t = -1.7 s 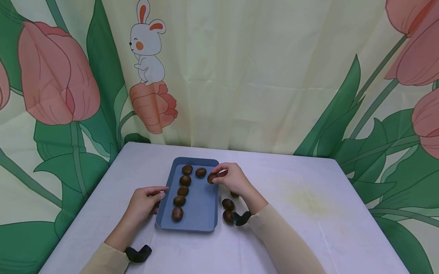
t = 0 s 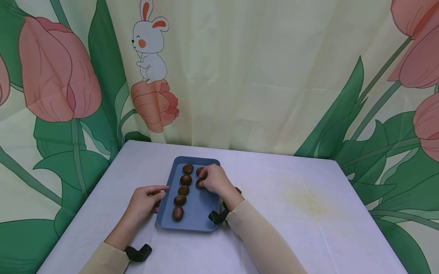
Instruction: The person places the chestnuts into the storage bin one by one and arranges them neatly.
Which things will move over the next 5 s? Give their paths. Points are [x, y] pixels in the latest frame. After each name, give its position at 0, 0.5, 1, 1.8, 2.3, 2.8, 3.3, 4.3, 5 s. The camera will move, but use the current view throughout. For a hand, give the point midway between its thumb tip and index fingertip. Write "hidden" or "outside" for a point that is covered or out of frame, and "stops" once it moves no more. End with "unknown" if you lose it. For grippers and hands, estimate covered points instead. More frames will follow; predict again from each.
brown chestnut: [238, 191] [238, 191] [238, 191] [238, 191] [238, 191] [238, 191] [235, 193] [233, 190] [214, 187]
right hand: [201, 182] [202, 182] [202, 179] [201, 181] [213, 179] [231, 185] [237, 191] [235, 190] [215, 186]

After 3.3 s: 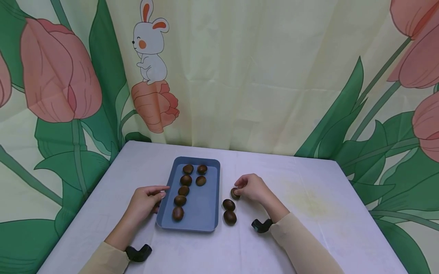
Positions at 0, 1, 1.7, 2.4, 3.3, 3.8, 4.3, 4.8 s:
brown chestnut: [235, 193] [233, 190] [214, 187] [202, 188] [199, 191] [202, 188] stops
right hand: [237, 191] [235, 190] [215, 187] [201, 189] [200, 189] [205, 185] [216, 184] [227, 189]

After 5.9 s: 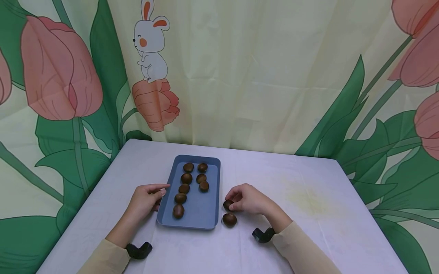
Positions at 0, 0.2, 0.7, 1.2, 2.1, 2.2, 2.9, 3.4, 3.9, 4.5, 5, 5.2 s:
dark brown chestnut: [229, 205] [229, 198] [219, 185] [203, 189] [198, 198] [198, 199] [198, 199] stops
right hand: [230, 206] [230, 198] [220, 185] [203, 190] [198, 199] [198, 200] [199, 200] [201, 196] [204, 184] [203, 187] [198, 197] [198, 200]

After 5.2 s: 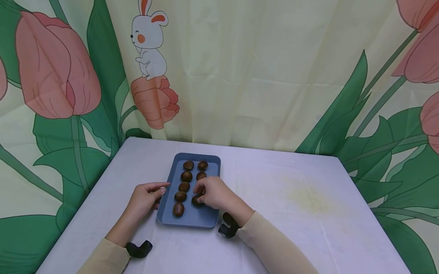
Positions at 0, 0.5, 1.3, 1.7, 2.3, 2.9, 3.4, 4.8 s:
brown chestnut: [228, 218] [228, 218] [228, 218] [228, 218] [229, 227] [226, 214] [208, 206] [197, 212]
right hand: [197, 199] [200, 196] [222, 198] [228, 210] [229, 227] [226, 214] [207, 208] [196, 214]

